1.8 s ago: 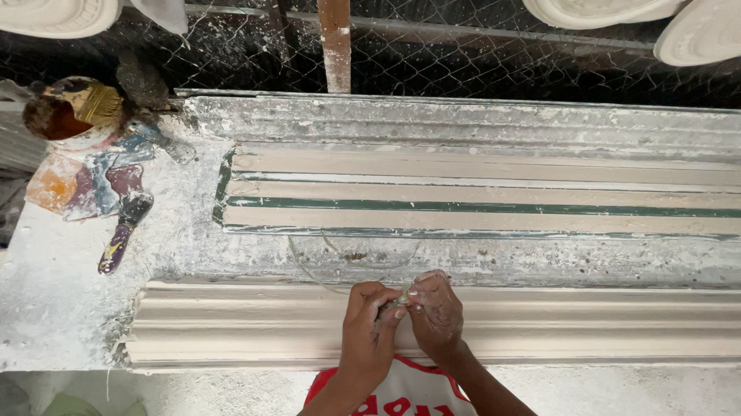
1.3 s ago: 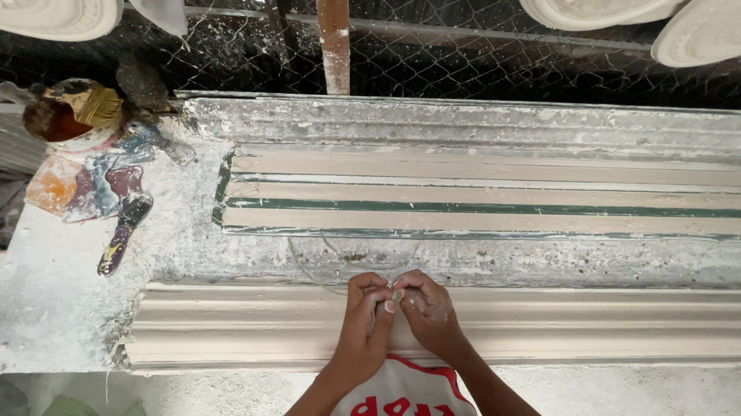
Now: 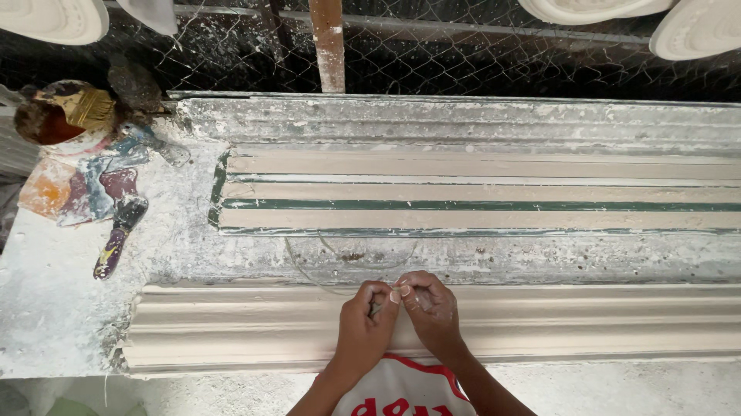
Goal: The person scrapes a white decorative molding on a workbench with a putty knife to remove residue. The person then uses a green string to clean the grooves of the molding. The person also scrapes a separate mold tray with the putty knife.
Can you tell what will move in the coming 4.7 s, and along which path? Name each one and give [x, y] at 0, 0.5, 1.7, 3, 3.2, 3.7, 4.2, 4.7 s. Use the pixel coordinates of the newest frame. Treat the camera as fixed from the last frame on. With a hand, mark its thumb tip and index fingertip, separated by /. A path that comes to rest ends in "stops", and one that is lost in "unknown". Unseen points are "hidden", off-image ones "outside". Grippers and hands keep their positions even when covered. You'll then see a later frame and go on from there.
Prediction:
thin green string: [399, 289] [399, 285] [392, 305] [411, 305] [401, 305] [409, 317] [385, 307] [410, 321]
left hand: [397, 295]/[393, 297] [396, 294]/[388, 282] [386, 322]/[395, 320] [409, 342]/[412, 337] [386, 297]/[384, 299] [392, 335]/[402, 351] [365, 276]/[362, 278] [397, 350]/[404, 361]
right hand: [403, 291]/[403, 285] [413, 281]/[413, 275] [412, 294]/[402, 302] [429, 286]/[431, 291] [424, 298]/[424, 302] [426, 288]/[430, 293] [405, 314]/[410, 317] [423, 285]/[427, 287]

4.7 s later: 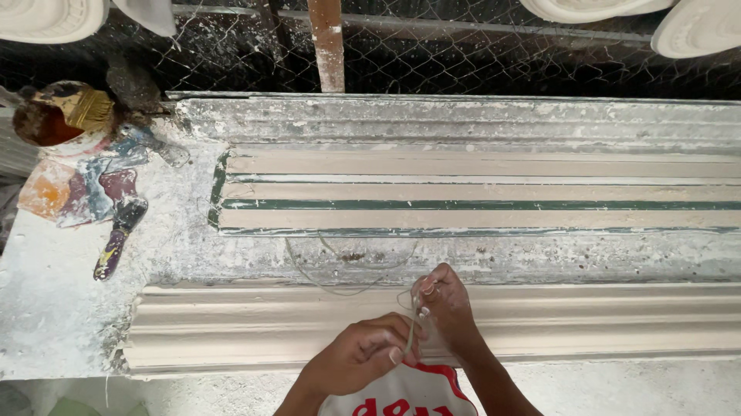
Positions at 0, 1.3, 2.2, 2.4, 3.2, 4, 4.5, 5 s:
thin green string: [412, 321] [384, 302] [407, 303] [409, 294] [414, 296] hidden hidden [419, 295]
thin green string: [330, 291] [330, 291] [330, 291] [330, 291] [330, 291] [477, 279] [667, 310] outside
left hand: [400, 351]/[406, 361] [360, 272]/[354, 273] [385, 286]/[379, 282] [344, 263]/[342, 246] [394, 296]/[385, 293] [417, 303]/[418, 296] [447, 296]/[448, 299] [473, 280]/[475, 284]
right hand: [425, 285]/[429, 286] [398, 321]/[404, 323] [422, 322]/[426, 327] [466, 300]/[472, 305] [442, 290]/[442, 286] [420, 267]/[401, 271] [475, 262]/[461, 274] [488, 263]/[459, 262]

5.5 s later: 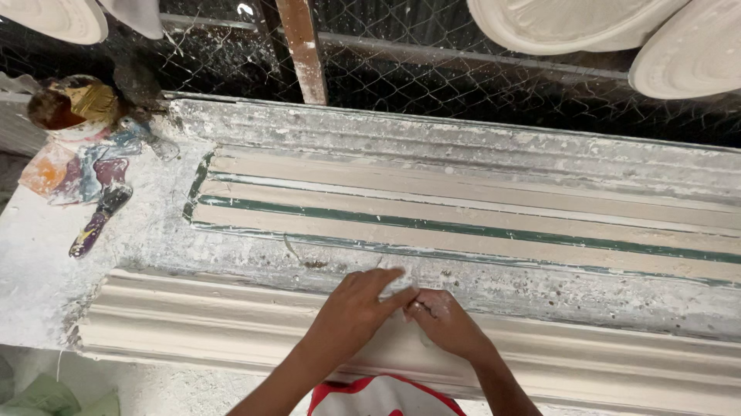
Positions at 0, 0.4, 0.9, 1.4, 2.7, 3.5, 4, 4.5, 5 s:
thin green string: [415, 307] [392, 276] [388, 279] [383, 266] [388, 290] [390, 283] [386, 285] [386, 284] [393, 283]
left hand: [388, 311]/[406, 292] [376, 292]/[382, 283] [395, 300]/[395, 299] [395, 320]/[405, 300] [400, 305]/[404, 311] [397, 313]/[401, 307] [391, 313]/[395, 321] [390, 304]/[393, 307] [400, 309]/[401, 302]
right hand: [408, 305]/[407, 314] [448, 283]/[433, 273] [408, 292]/[394, 289] [408, 301]/[405, 299] [411, 314]/[413, 307] [410, 311]/[407, 306] [401, 312]/[404, 304] [399, 308]/[398, 301] [411, 306]/[409, 301]

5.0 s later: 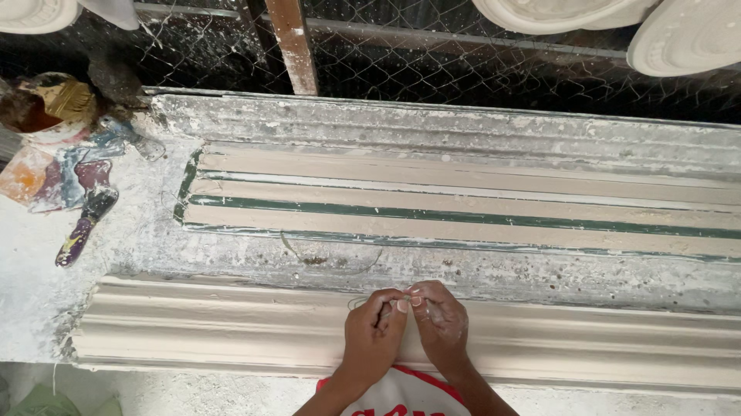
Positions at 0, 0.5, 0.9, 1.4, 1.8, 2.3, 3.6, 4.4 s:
thin green string: [409, 296] [415, 292] [409, 303] [408, 321] [399, 295] [415, 309] [417, 297] [416, 314]
left hand: [404, 304]/[404, 298] [409, 306]/[407, 290] [401, 309]/[409, 308] [382, 311]/[382, 338] [383, 296]/[391, 287] [404, 332]/[404, 333] [368, 304]/[385, 313] [405, 333]/[414, 335]
right hand: [414, 300]/[411, 295] [427, 294]/[427, 289] [406, 308]/[399, 297] [446, 314]/[443, 327] [429, 301]/[427, 300] [431, 305]/[436, 301] [442, 294]/[448, 290] [442, 297]/[445, 292]

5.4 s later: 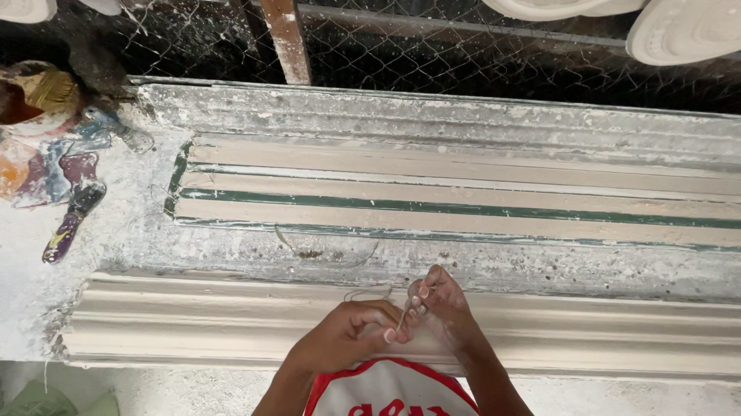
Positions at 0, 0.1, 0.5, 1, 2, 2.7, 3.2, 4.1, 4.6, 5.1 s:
thin green string: [406, 310] [403, 308] [375, 299] [381, 294] [373, 295] hidden hidden hidden hidden hidden
thin green string: [326, 265] [326, 265] [326, 265] [326, 265] [318, 259] [398, 272] [409, 276] [416, 317] [436, 287] [412, 280]
left hand: [396, 338]/[402, 340] [400, 336]/[402, 337] [362, 269]/[355, 275] [360, 303]/[357, 301] [337, 268]/[340, 260] [390, 287]/[396, 277] [400, 289]/[407, 289] [387, 310]/[394, 300] [390, 280]/[393, 280] [404, 300]/[402, 296]
right hand: [426, 293]/[430, 291] [425, 291]/[431, 289] [396, 312]/[407, 310] [410, 287]/[411, 288] [408, 294]/[402, 286] [424, 258]/[408, 262] [421, 263]/[400, 264] [404, 304]/[398, 307] [399, 291]/[385, 280] [410, 279]/[400, 280]

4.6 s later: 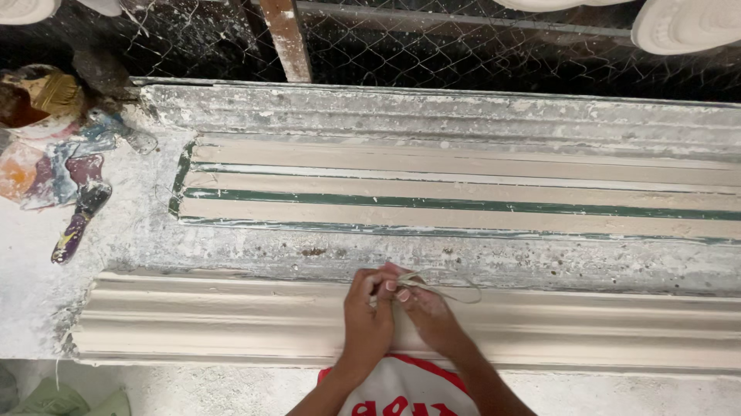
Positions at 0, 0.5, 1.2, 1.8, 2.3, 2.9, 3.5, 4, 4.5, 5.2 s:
thin green string: [431, 287] [411, 278] [420, 303] [411, 302] [425, 307] [417, 295] [410, 283] [419, 284] [419, 280] [416, 311]
left hand: [390, 279]/[394, 280] [405, 300]/[403, 296] [407, 327]/[417, 316] [403, 288]/[408, 297] [414, 299]/[417, 302] [410, 302]/[414, 297] [406, 287]/[407, 291] [415, 290]/[413, 286] [411, 294]/[405, 281] [408, 319]/[410, 331]
right hand: [400, 290]/[387, 279] [412, 279]/[403, 280] [422, 316]/[410, 316] [416, 299]/[414, 295] [425, 302]/[438, 309] [422, 297]/[421, 290] [414, 290]/[417, 282] [424, 288]/[425, 281] [441, 278]/[440, 271] [450, 305]/[449, 320]

